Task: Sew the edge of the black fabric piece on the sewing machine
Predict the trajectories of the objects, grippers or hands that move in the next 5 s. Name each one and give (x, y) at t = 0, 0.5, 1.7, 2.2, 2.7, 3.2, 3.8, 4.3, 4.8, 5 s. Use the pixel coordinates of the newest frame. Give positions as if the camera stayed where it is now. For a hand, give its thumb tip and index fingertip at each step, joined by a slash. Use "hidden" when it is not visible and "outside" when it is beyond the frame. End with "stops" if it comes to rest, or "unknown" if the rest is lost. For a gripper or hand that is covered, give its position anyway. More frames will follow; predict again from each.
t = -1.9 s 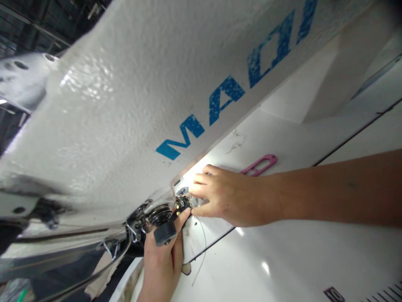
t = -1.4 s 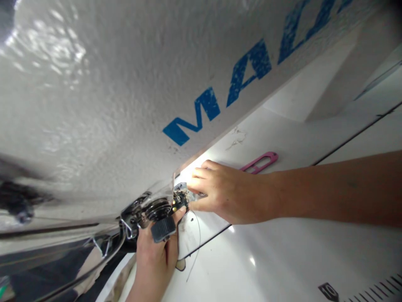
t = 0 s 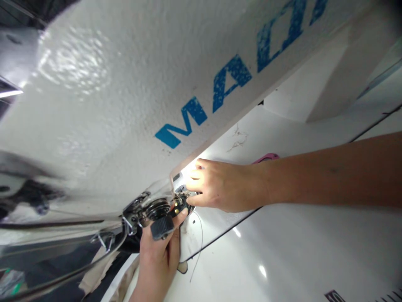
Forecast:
black fabric piece with beige strip: (72, 268) (54, 277) (53, 276) (55, 276) (52, 275) (56, 279) (56, 277) (55, 280) (69, 265) (76, 252)

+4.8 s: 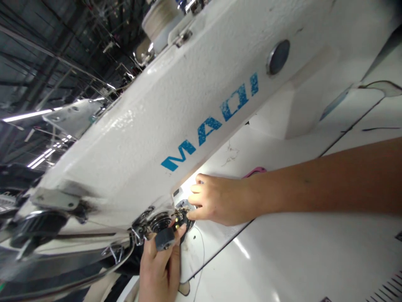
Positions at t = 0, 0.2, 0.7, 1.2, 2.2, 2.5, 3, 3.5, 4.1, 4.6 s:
black fabric piece with beige strip: (75, 285) (83, 271) (82, 274) (81, 277) (65, 286) outside (73, 279) (70, 283) (67, 289) outside
left hand: (173, 243)/(183, 230) (174, 242)/(184, 230) (172, 240)/(183, 230) (174, 240)/(184, 230) (173, 243)/(183, 231) (173, 243)/(183, 233) (174, 244)/(183, 229) (171, 243)/(181, 229) (174, 246)/(183, 230) (172, 256)/(181, 239)
right hand: (204, 210)/(201, 215) (205, 211)/(205, 215) (205, 213)/(206, 215) (193, 210)/(192, 216) stops

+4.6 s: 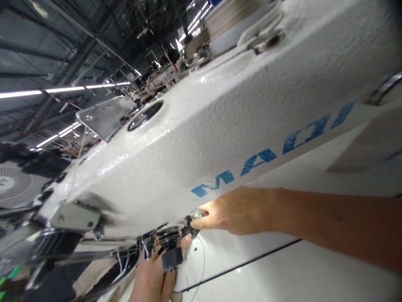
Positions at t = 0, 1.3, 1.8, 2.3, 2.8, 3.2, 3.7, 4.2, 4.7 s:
black fabric piece with beige strip: (66, 277) (70, 272) (69, 273) (75, 266) (72, 266) (58, 282) (60, 270) (63, 270) (66, 272)
left hand: (170, 257)/(182, 243) (171, 250)/(186, 241) stops
right hand: (212, 217)/(209, 225) (207, 219)/(209, 225) (207, 219)/(211, 225) (204, 219)/(208, 224) (205, 220)/(207, 224) (204, 220)/(204, 223) (205, 222)/(205, 226) (205, 219)/(201, 224) (205, 220)/(202, 223)

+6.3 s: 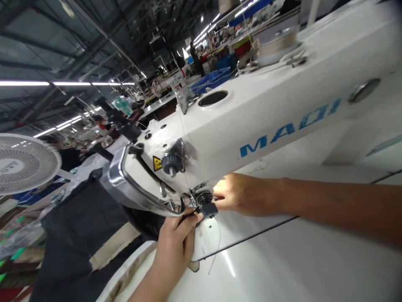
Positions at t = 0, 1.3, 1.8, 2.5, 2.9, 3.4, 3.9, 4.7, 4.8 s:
black fabric piece with beige strip: (94, 222) (81, 227) (82, 227) (90, 221) (91, 220) (89, 223) (91, 224) (98, 213) (97, 216)
right hand: (220, 199)/(221, 207) (215, 174)/(220, 180) (213, 175)/(219, 181) (212, 215)/(221, 224) (215, 181)/(212, 186) (214, 179)/(212, 185) (212, 219)/(210, 222) (220, 219)/(225, 224) (220, 218)/(222, 223)

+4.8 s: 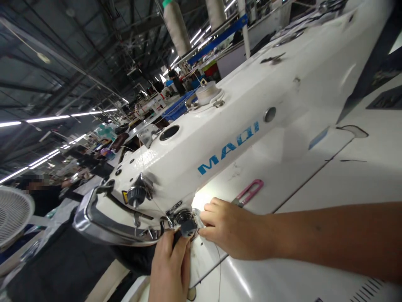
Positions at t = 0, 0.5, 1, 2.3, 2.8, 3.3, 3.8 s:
black fabric piece with beige strip: (79, 264) (80, 263) (81, 259) (79, 260) (79, 260) (76, 262) (63, 289)
left hand: (184, 246)/(191, 234) (181, 248)/(191, 238) (181, 246)/(189, 241) (179, 241)/(189, 238) (177, 239)/(187, 236) (180, 241)/(188, 238) (171, 276)/(183, 271)
right hand: (210, 234)/(213, 239) (211, 236)/(211, 240) (210, 236)/(206, 239) (211, 236)/(204, 236) (211, 237)/(202, 236) (211, 238)/(200, 237) (205, 237)/(195, 243)

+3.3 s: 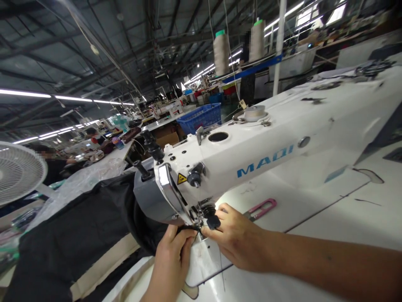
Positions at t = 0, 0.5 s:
black fabric piece with beige strip: (97, 228) (83, 249)
left hand: (189, 236)/(196, 236) (177, 266)/(188, 265)

